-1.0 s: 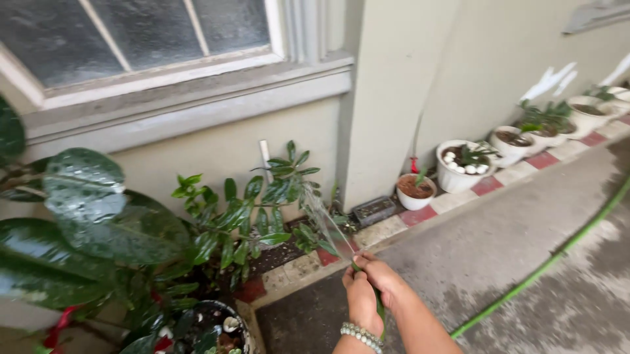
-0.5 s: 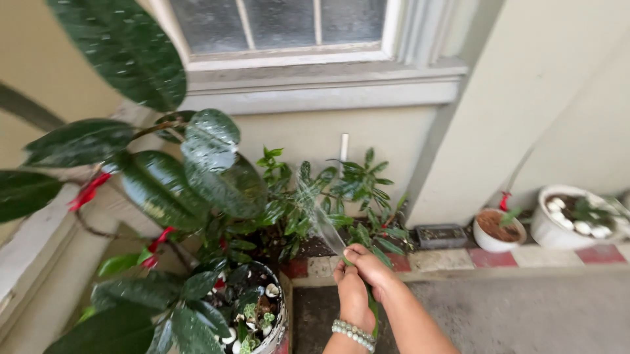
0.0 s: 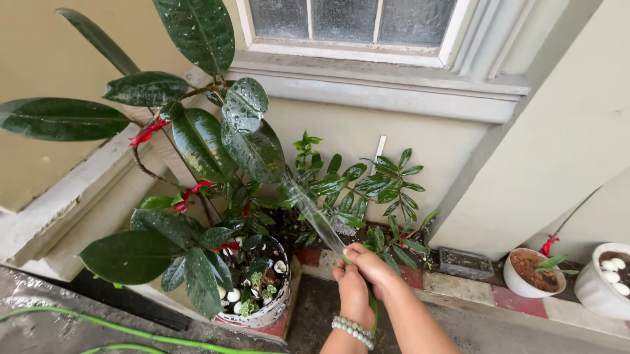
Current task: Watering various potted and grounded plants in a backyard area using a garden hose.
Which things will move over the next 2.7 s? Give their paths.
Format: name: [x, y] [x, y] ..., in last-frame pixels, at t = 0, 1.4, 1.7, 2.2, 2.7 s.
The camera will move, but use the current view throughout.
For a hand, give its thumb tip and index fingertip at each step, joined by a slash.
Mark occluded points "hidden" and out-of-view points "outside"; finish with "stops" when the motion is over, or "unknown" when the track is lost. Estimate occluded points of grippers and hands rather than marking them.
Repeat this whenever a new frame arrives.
green garden hose: [372, 298] [346, 283] [348, 286] [347, 284] [345, 288]
left hand: [350, 263]/[350, 257] [332, 248]/[332, 243] [330, 251]/[329, 246] [327, 247]/[323, 241] [323, 254]/[320, 249]
right hand: [345, 251]/[341, 257] [328, 235]/[324, 238] [323, 239]/[319, 244] [317, 236]/[315, 239] [315, 240]/[312, 247]

